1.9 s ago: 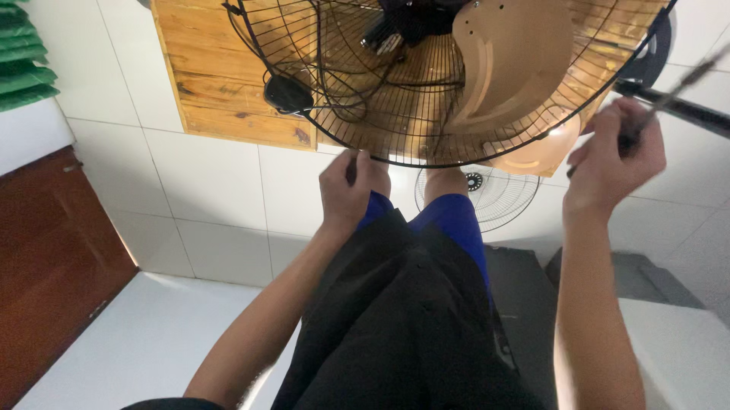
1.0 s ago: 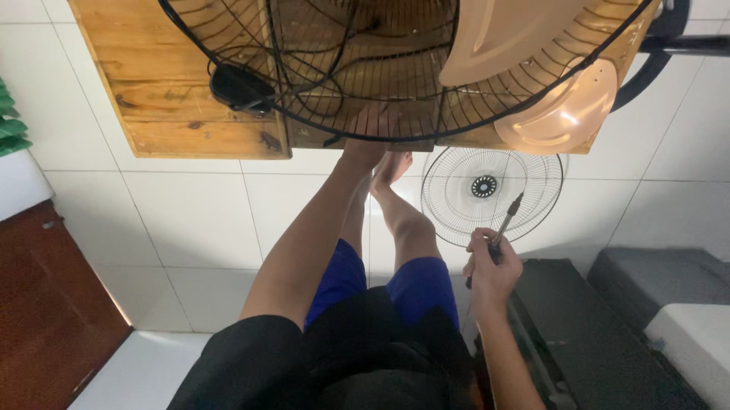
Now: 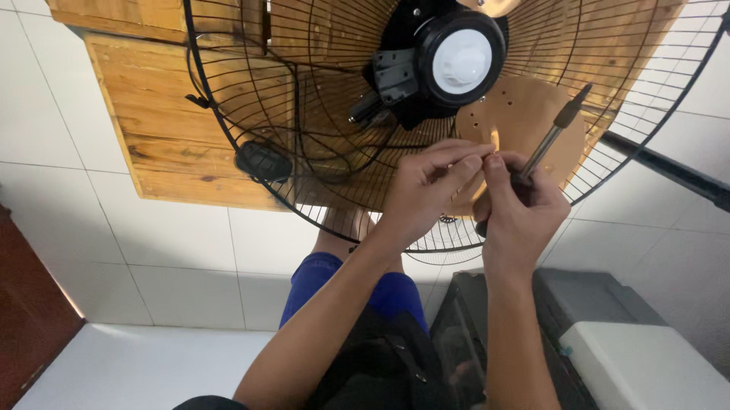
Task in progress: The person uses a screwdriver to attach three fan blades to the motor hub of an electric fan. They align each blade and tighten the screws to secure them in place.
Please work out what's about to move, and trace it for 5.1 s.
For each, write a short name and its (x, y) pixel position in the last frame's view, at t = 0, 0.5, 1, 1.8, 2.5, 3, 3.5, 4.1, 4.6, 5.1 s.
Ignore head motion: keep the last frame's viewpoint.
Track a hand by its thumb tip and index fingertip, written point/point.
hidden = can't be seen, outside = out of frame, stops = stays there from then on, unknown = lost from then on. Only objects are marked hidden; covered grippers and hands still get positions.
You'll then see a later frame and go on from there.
black-handled screwdriver: (534, 162) (516, 117) (543, 107) (541, 107) (531, 102) (525, 96) (536, 114) (510, 173) (512, 164) (512, 163)
copper-colored fan blade: (527, 131) (550, 134) (569, 122) (575, 118) (573, 106) (576, 104) (579, 111) (568, 109) (570, 108) (576, 111)
left hand: (476, 159)/(490, 145) (461, 125)/(462, 108) (483, 117)/(487, 115) (489, 115)/(492, 110) (483, 114)/(487, 114) (479, 115)/(480, 114) (481, 118)/(483, 116) stops
right hand: (493, 155)/(489, 156) (486, 119)/(486, 124) (507, 104)/(504, 109) (504, 107)/(506, 105) (498, 108)/(498, 108) (490, 100)/(489, 105) (502, 113)/(505, 108) (507, 197)/(515, 163) (507, 193)/(514, 160) (507, 191)/(514, 157)

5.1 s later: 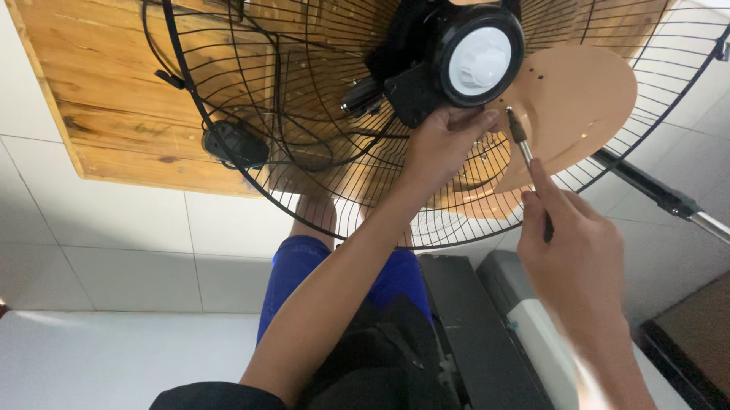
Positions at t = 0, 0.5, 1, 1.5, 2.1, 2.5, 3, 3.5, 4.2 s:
black-handled screwdriver: (532, 169) (551, 164) (543, 152) (590, 117) (640, 78) (623, 72) (635, 69) (642, 73) (613, 74)
copper-colored fan blade: (567, 108) (559, 96) (579, 59) outside outside outside outside outside outside
copper-colored fan blade: outside outside outside (308, 41) (319, 69) stops
left hand: (492, 113)/(491, 116) (489, 110)/(487, 106) (514, 110)/(542, 114) (539, 19)/outside (494, 18)/outside (499, 20)/outside (495, 19)/outside (501, 23)/outside (505, 22)/outside
right hand: (526, 197)/(532, 162) (560, 144)/(531, 137) (560, 136)/(540, 130) (601, 144)/(626, 80) (631, 102)/(649, 114) (630, 51)/(621, 79) (624, 101)/(655, 116) (689, 95)/(702, 69) (603, 87)/(648, 75)

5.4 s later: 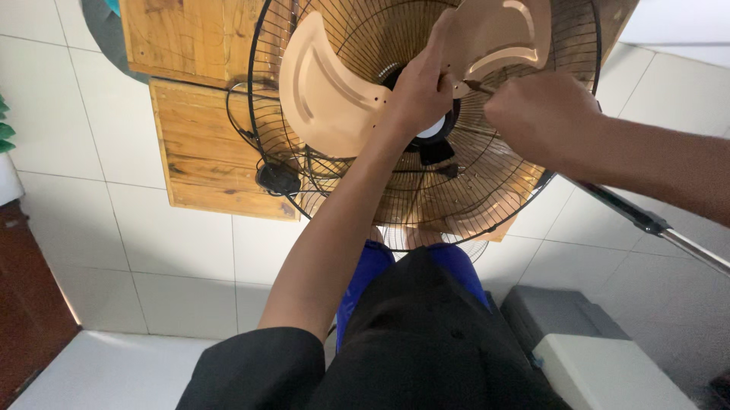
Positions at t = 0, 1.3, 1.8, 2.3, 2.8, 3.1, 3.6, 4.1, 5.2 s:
black-handled screwdriver: (494, 93) (507, 99) (536, 111) (536, 214) (476, 176) (475, 175) (484, 172) hidden (479, 129)
copper-colored fan blade: (500, 36) (501, 40) (494, 45) (485, 130) (474, 165) (473, 162) (473, 162) (473, 162) (446, 155)
copper-colored fan blade: (323, 97) (323, 97) (323, 97) (380, 11) (436, 9) (419, 49) stops
left hand: (442, 76)/(441, 8) (445, 79)/(449, 7) (439, 76)/(440, 42) (446, 119)/(485, 70) (454, 163)/(485, 119) (428, 189)/(423, 154) (414, 195)/(411, 165) (410, 193)/(405, 164) (432, 136)/(429, 120)
right hand: (522, 121)/(528, 118) (500, 114)/(540, 140) (537, 126)/(561, 134) (529, 206)/(530, 201) (476, 182)/(485, 166) (476, 180)/(484, 167) (478, 176)/(484, 171) (485, 169)/(484, 168) (458, 132)/(461, 124)

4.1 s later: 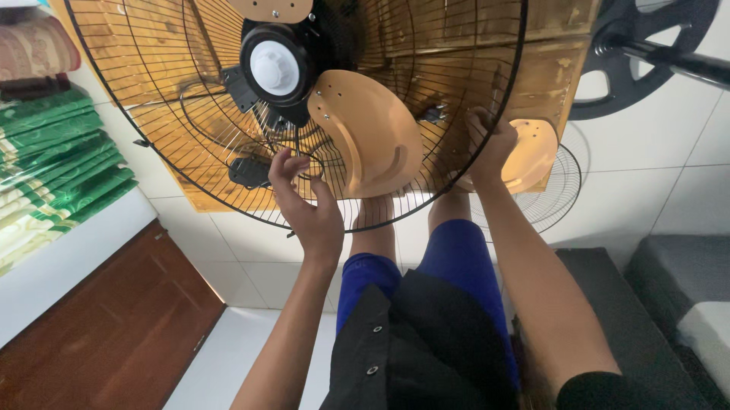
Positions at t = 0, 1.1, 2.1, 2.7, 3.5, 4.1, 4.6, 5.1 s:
black-handled screwdriver: hidden (341, 87) (325, 71) (335, 116) (329, 120) (313, 116) (291, 113) (260, 124)
copper-colored fan blade: (368, 131) (346, 127) (368, 118) (352, 113) (361, 106) (357, 100) (347, 97) (358, 88)
left hand: (316, 184)/(292, 152) (325, 106)/(327, 85) (348, 100)/(349, 84) (324, 79)/(328, 62) (328, 81)/(333, 66) (325, 79)/(329, 68) (312, 71)/(321, 61) (323, 66)/(329, 58)
right hand: (471, 116)/(472, 115) (321, 99)/(323, 86) (319, 90)/(323, 72) (339, 137)/(339, 102) (342, 147)/(337, 118) (329, 157)/(331, 124) (289, 105)/(293, 102) (274, 166)/(269, 114)

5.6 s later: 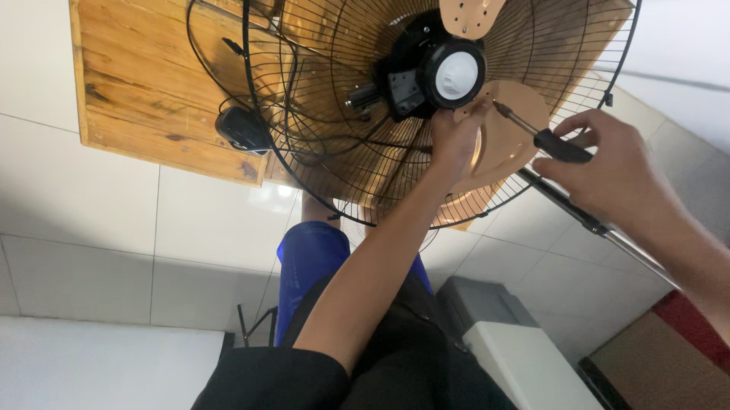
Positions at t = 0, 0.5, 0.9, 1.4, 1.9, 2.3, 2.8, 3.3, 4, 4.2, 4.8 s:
black-handled screwdriver: (538, 136) (532, 136) (532, 138) (521, 141) (541, 136) (533, 137) (535, 134) (528, 138) (527, 145) (529, 135) (531, 130)
left hand: (490, 103)/(484, 95) (491, 101)/(486, 94) (491, 106)/(488, 98) (490, 104)/(485, 94) (490, 107)/(486, 97) (490, 106)/(486, 97) (483, 109)/(484, 102) (487, 109)/(487, 110) (486, 109)/(485, 107) (485, 110)/(484, 106) (483, 109)/(482, 116)
right hand: (551, 156)/(587, 129) (529, 134)/(542, 144) (540, 169)/(565, 129) (513, 170)/(550, 143) (547, 182)/(575, 138) (548, 176)/(569, 137) (548, 158)/(570, 150) (542, 169)/(555, 172) (524, 171)/(547, 157) (543, 165)/(556, 140) (534, 133)/(535, 152)

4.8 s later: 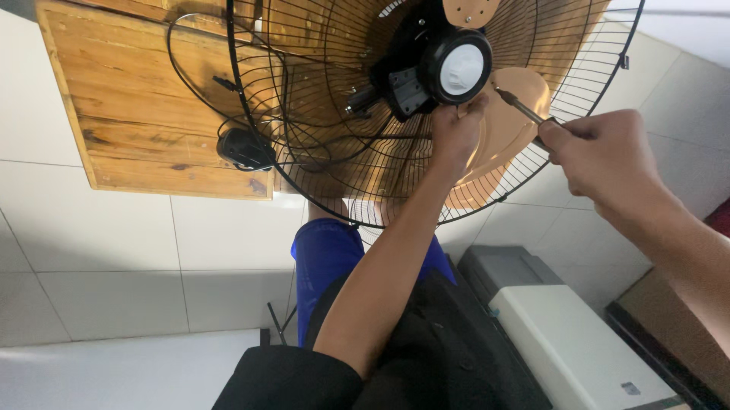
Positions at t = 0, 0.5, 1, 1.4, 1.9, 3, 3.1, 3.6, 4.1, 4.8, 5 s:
left hand: (487, 96)/(486, 103) (486, 99)/(486, 94) (486, 97)/(485, 89) (485, 98)/(486, 92) (488, 97)/(487, 91) (485, 98)/(484, 92) (487, 95)/(487, 88) (485, 97)/(486, 95) (485, 95)/(489, 90) (481, 98)/(483, 94) (484, 99)/(484, 96)
right hand: (545, 128)/(547, 146) (540, 149)/(559, 142) (538, 157)/(562, 156) (540, 116)/(539, 151) (555, 128)/(526, 142) (560, 123)/(541, 144) (566, 120)/(545, 137) (538, 154)/(558, 134) (558, 152)/(578, 149) (559, 123)/(544, 134) (554, 131)/(538, 146)

